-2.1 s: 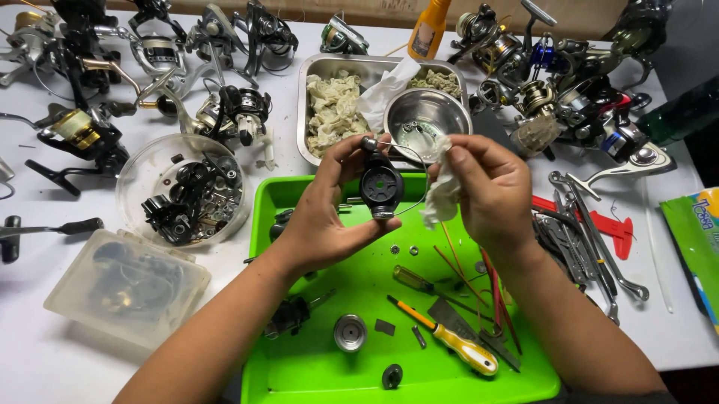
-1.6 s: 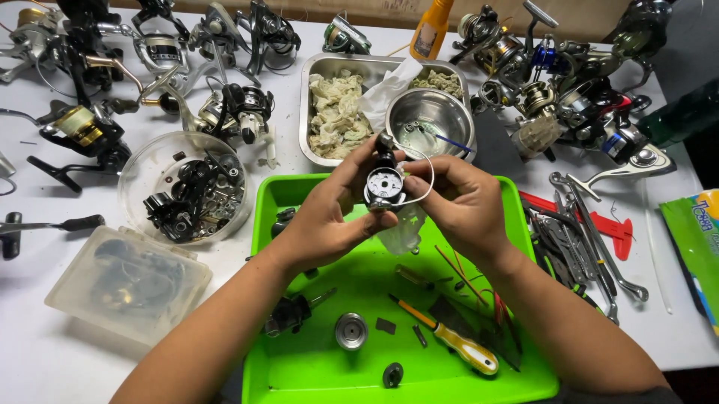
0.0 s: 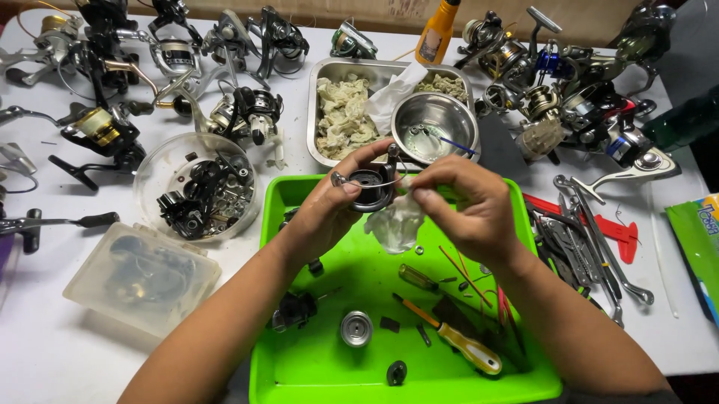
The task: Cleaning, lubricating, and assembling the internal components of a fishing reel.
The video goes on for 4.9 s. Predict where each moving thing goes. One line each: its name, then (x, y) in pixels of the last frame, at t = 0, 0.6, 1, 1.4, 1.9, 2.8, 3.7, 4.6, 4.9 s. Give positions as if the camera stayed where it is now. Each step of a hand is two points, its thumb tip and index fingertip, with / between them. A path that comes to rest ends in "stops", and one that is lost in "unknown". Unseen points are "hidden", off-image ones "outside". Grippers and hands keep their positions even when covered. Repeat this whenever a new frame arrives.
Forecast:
black reel rotor with wire bail: (370, 189) (372, 174) (365, 155) (357, 171) (350, 173) (374, 206) (376, 217) (365, 190) (365, 190)
crumpled white tissue: (395, 221) (547, 207) (608, 211) (585, 233) stops
thin wooden stick: (465, 277) (465, 277) (465, 277) (465, 277) (462, 265) (485, 146) (413, 175) (433, 201) (409, 199)
left hand: (353, 187)/(389, 141) (368, 180)/(382, 128) (380, 172)/(368, 104) (362, 194)/(368, 128) (353, 201)/(361, 134) (371, 222)/(393, 169) (386, 222)/(401, 196) (366, 184)/(377, 154) (367, 186)/(378, 153)
right hand: (416, 192)/(413, 185) (584, 192)/(600, 175) (640, 217)/(645, 209) (515, 276)/(508, 254) (476, 275)/(484, 280) (456, 178)/(458, 166) (397, 196)/(402, 195) (421, 199)/(419, 198) (397, 199)/(394, 195)

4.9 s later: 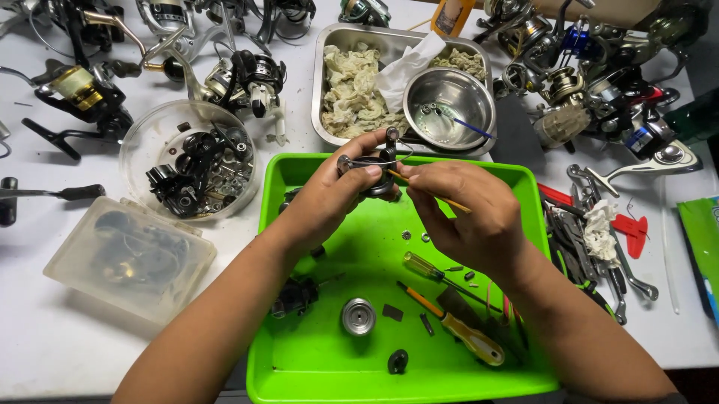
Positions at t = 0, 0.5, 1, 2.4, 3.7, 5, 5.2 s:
thin wooden stick: (430, 191) (419, 203) (427, 209) (451, 199) (453, 201) (465, 207) (493, 182)
left hand: (376, 171)/(388, 134) (375, 173)/(388, 131) (376, 179)/(390, 130) (361, 171)/(382, 129) (377, 188)/(392, 125) (371, 187)/(371, 114) (378, 203)/(376, 115)
right hand: (412, 188)/(409, 183) (399, 191)/(394, 193) (404, 199)/(401, 197) (422, 192)/(420, 190) (421, 195)/(425, 195) (428, 206)/(425, 203) (467, 180)/(459, 178)

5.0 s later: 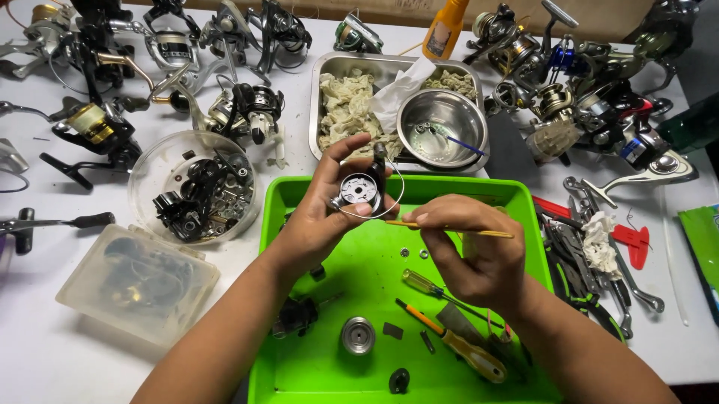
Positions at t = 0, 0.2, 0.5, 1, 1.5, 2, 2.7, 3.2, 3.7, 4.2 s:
black reel rotor with wire bail: (359, 191) (364, 192) (387, 204) (391, 222) (396, 227) (392, 225) (386, 208) (384, 201) (381, 200) (374, 185)
thin wooden stick: (449, 228) (475, 202) (502, 197) (489, 214) (460, 217) (445, 223) (473, 225) (445, 227) (445, 225) (480, 162)
left hand: (364, 209)/(363, 138) (370, 224)/(367, 140) (378, 239)/(392, 149) (400, 253)/(413, 180) (407, 264)/(415, 188) (407, 264)/(413, 182) (400, 230)/(403, 171) (395, 225)/(393, 163) (395, 222)/(389, 161) (386, 209)/(376, 142)
right hand: (417, 226)/(415, 223) (455, 199)/(447, 197) (482, 195)/(481, 189) (465, 207)/(465, 209) (434, 213)/(433, 209) (421, 220)/(419, 215) (449, 217)/(444, 222) (421, 222)/(418, 221) (418, 220)/(418, 220) (470, 168)/(485, 149)

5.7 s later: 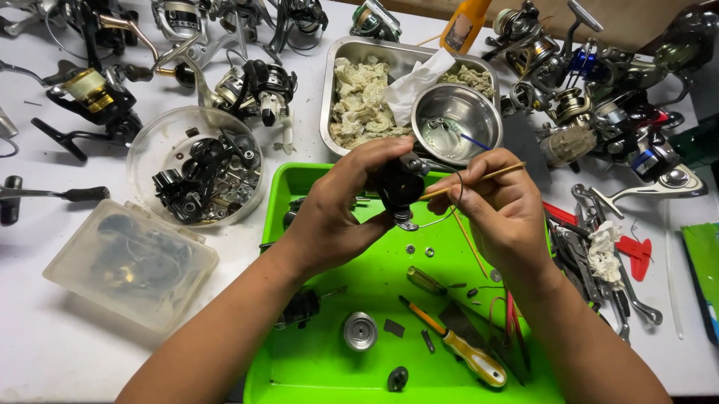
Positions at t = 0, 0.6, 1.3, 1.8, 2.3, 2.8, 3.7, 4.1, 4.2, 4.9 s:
thin wooden stick: (472, 181) (472, 179) (510, 187) (477, 195) (474, 204) (454, 226) (454, 224) (458, 219) (459, 219) (454, 225)
left hand: (407, 211)/(405, 150) (401, 210)/(407, 150) (402, 209)/(409, 155) (404, 211)/(405, 154) (397, 207)/(405, 152) (391, 210)/(406, 155) (394, 203)/(400, 148) (396, 204)/(401, 149) stops
right hand: (456, 192)/(470, 180) (455, 187)/(471, 178) (488, 190)/(497, 183) (455, 201)/(462, 194) (450, 206)/(457, 203) (429, 221)/(430, 219) (431, 222)/(430, 216) (435, 220)/(457, 210) (436, 220)/(460, 216) (423, 223)/(444, 226)

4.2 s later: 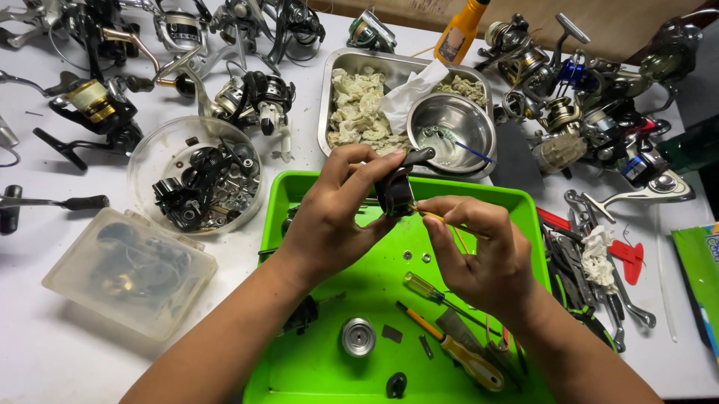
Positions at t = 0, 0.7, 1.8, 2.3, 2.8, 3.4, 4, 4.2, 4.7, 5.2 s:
black reel rotor with wire bail: (397, 191) (396, 191) (390, 186) (390, 186) (391, 187) (393, 189) (391, 182) stops
thin wooden stick: (454, 224) (449, 230) (448, 224) (467, 194) (466, 192) (468, 192) (493, 193) (487, 206) (480, 219) (477, 207)
left hand: (393, 210)/(397, 156) (396, 211)/(396, 156) (399, 211)/(395, 149) (404, 215)/(394, 146) (405, 216)/(397, 146) (409, 220)/(398, 149) (400, 213)/(395, 146) stops
right hand: (431, 226)/(454, 221) (419, 229)/(439, 230) (422, 224)/(439, 226) (443, 201)/(467, 194) (444, 196)/(468, 190) (448, 196)/(471, 193) (483, 196)/(505, 190) (478, 208)/(499, 201) (464, 220)/(480, 219) (469, 210)/(485, 210)

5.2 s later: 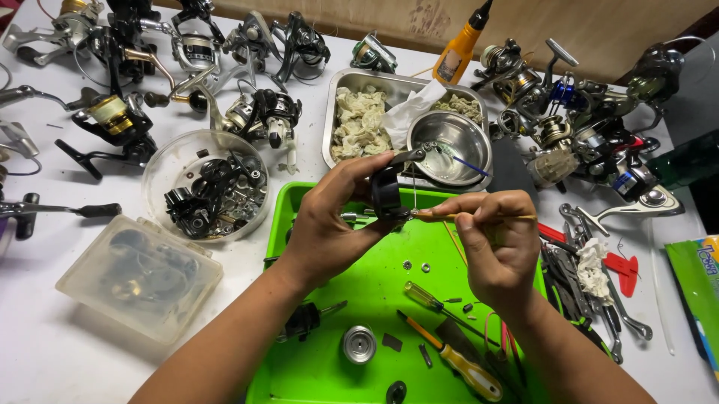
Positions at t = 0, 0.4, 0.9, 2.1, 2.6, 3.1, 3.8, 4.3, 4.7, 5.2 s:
black reel rotor with wire bail: (386, 191) (385, 187) (384, 186) (394, 198) (395, 201) (392, 201) (382, 183) (390, 184) (394, 196) (400, 209)
thin wooden stick: (472, 217) (472, 214) (506, 209) (460, 221) (445, 239) (448, 241) (459, 236) (448, 243) (458, 231) (460, 218)
left hand: (399, 219)/(390, 158) (402, 221)/(387, 154) (398, 218)/(386, 156) (402, 221)/(400, 166) (401, 220)/(402, 173) (393, 217)/(399, 173) (405, 222)/(380, 149) (397, 220)/(391, 155) (388, 201)/(390, 151) (393, 208)/(399, 169)
right hand: (465, 219)/(479, 219) (465, 216)/(482, 214) (498, 208)/(520, 204) (439, 222)/(457, 222) (423, 241)/(432, 241) (442, 245)/(459, 248) (459, 249)/(469, 248) (434, 241)/(425, 236) (446, 230)/(437, 225) (444, 217)/(436, 209)

